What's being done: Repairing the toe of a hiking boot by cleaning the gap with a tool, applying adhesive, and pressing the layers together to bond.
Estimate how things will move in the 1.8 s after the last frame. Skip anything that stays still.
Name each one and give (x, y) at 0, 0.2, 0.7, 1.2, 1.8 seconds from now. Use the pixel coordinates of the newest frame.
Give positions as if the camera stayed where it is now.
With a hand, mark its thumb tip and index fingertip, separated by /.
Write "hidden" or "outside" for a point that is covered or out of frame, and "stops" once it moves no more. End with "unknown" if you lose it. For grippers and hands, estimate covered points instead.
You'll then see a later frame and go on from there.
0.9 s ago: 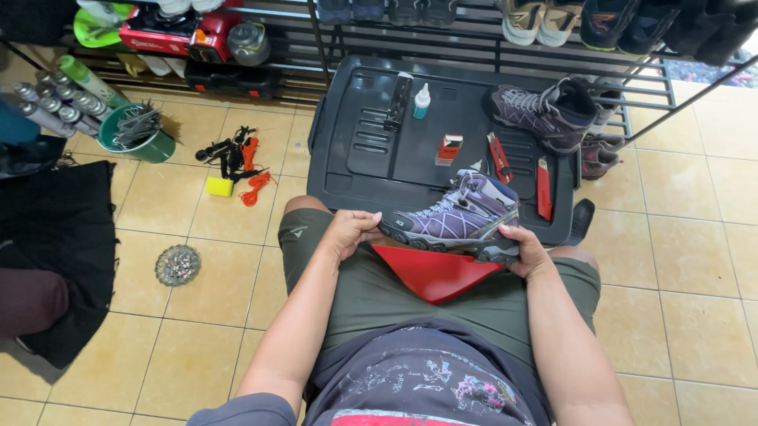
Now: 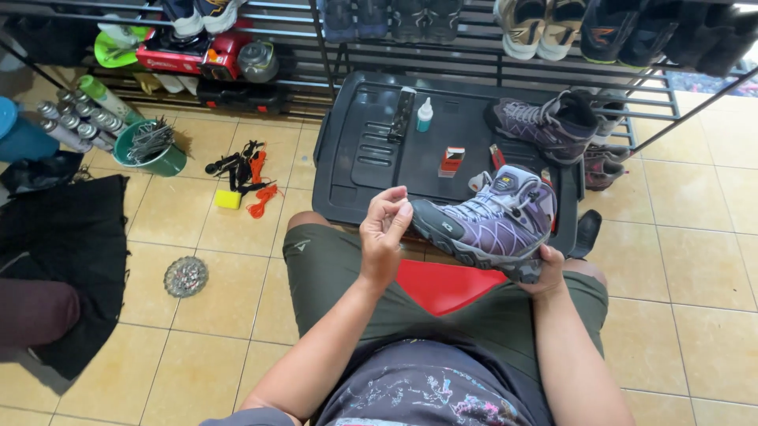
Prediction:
purple hiking boot: (488, 227) (499, 226) (534, 225) (523, 228) (433, 225)
left hand: (406, 209)/(407, 212) (429, 201)/(426, 195) (499, 173)/(514, 205) (482, 173)/(491, 203) (376, 201)/(384, 218)
right hand: (543, 246)/(512, 225) (550, 246)/(515, 226) (527, 258)/(501, 242) (527, 253)/(508, 241) (470, 231)/(467, 236)

